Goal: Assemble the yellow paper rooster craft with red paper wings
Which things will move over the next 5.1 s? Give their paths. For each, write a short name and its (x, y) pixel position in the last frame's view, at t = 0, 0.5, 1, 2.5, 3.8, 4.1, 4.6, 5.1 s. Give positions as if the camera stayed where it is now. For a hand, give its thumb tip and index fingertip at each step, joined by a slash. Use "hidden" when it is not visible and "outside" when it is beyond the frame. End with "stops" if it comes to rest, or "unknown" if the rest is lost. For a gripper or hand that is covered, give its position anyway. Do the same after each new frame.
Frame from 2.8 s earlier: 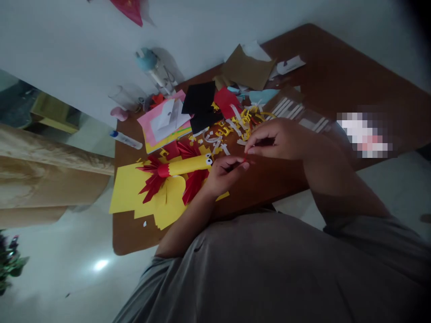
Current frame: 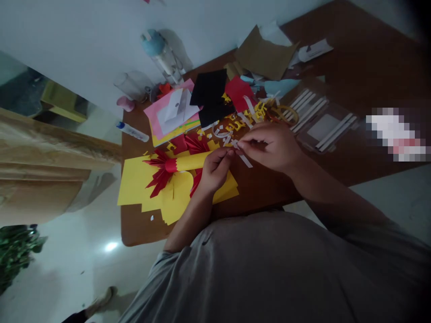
small red paper piece: (237, 150) (235, 153) (238, 155) (237, 158) (233, 156) (234, 155) (232, 155) (225, 153)
left hand: (234, 152)/(238, 160) (235, 154)/(236, 162) (237, 157)/(236, 167) (238, 163)/(231, 169) (232, 157)/(232, 169) (231, 156)/(232, 165) (229, 154)/(232, 165) (228, 153)/(227, 165)
right hand: (240, 142)/(237, 145) (240, 153)/(236, 156) (240, 157)/(237, 159) (236, 156)/(238, 159) (236, 156)/(238, 158) (246, 145)/(254, 152) (237, 159)/(236, 159) (261, 152)/(264, 152)

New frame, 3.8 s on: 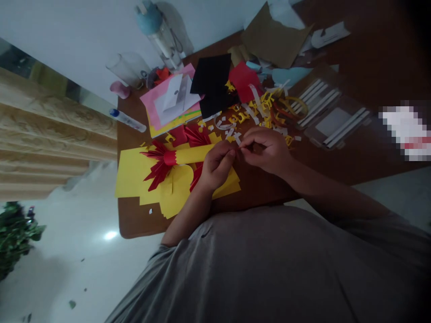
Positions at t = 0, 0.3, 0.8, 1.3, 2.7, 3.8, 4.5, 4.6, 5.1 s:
small red paper piece: (238, 150) (238, 149) (236, 149) (228, 146) (224, 150) (250, 148) (266, 153) (267, 143) (262, 102)
left hand: (236, 151)/(236, 163) (235, 149)/(236, 160) (234, 148)/(236, 159) (233, 147)/(230, 159) (233, 149)/(231, 139) (252, 149)/(255, 151) (242, 140)/(262, 162) (236, 124)/(266, 156) (254, 99)/(262, 111)
right hand: (241, 150)/(242, 152) (253, 139)/(261, 146) (242, 153)/(240, 153) (269, 147)/(272, 146) (275, 126)/(276, 133) (260, 145)/(263, 147) (267, 148)/(264, 146) (263, 142)/(261, 142) (257, 105)/(261, 104)

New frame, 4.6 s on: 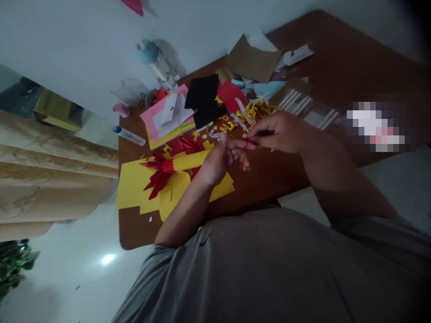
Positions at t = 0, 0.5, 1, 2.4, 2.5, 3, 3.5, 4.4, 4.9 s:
small red paper piece: (249, 144) (241, 111) (238, 108) (244, 145) (247, 148) (250, 148) (252, 150) (250, 155) (251, 157)
left hand: (220, 129)/(251, 156) (234, 109)/(241, 118) (217, 107)/(230, 112) (245, 144)/(244, 151) (250, 147)/(247, 155) (253, 147)/(249, 156) (253, 148)/(252, 156) (254, 153)/(250, 163) (250, 153)/(249, 164)
right hand: (246, 143)/(246, 144) (236, 114)/(240, 113) (245, 102)/(251, 108) (251, 146)/(246, 147) (251, 149)/(246, 151) (257, 147)/(250, 148) (255, 149)/(253, 153) (252, 158)/(254, 158) (249, 154)/(254, 153)

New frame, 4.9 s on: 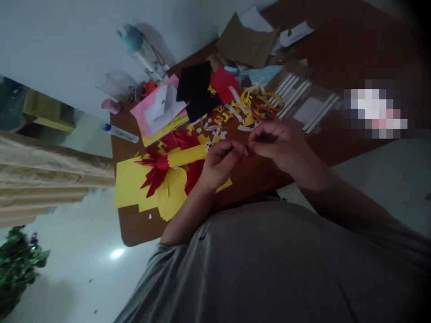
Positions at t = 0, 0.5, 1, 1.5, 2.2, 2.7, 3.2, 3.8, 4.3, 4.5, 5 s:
small red paper piece: (246, 149) (241, 150) (248, 146) (243, 144) (243, 147) (242, 140) (244, 138) (240, 139) (227, 146) (224, 146) (218, 148)
left hand: (244, 145)/(244, 157) (244, 143)/(233, 158) (246, 142)/(243, 153) (248, 147)/(242, 142) (242, 140)/(243, 145) (246, 151)/(245, 131) (250, 154)/(243, 118) (237, 145)/(227, 122) (227, 145)/(216, 125) (224, 145)/(212, 125) (215, 148)/(203, 128)
right hand: (244, 147)/(249, 145) (245, 155)/(238, 150) (257, 138)/(257, 141) (283, 118)/(285, 124) (240, 154)/(241, 153) (238, 148)/(247, 149) (245, 142)/(246, 143) (241, 137)/(243, 140) (229, 149)/(229, 150) (225, 147)/(228, 150) (219, 145)/(225, 149)

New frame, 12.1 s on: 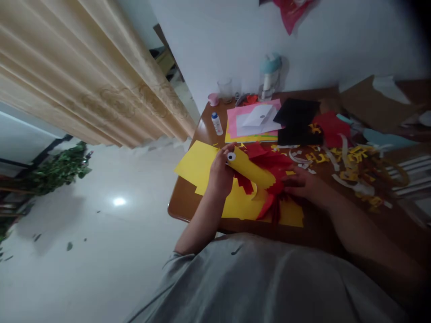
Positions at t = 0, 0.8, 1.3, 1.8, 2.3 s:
yellow paper rooster with red wings: (256, 173) (251, 182) (242, 176) (245, 179) (245, 172)
small red paper piece: (226, 154) (220, 168) (209, 164) (208, 167) (206, 170)
left hand: (229, 148)/(234, 144) (224, 159)/(226, 162) (214, 155)/(209, 164) unknown
right hand: (282, 189)/(285, 173) (281, 193)/(283, 175) (281, 191)/(271, 169) (285, 191)/(270, 172) (282, 185)/(279, 178)

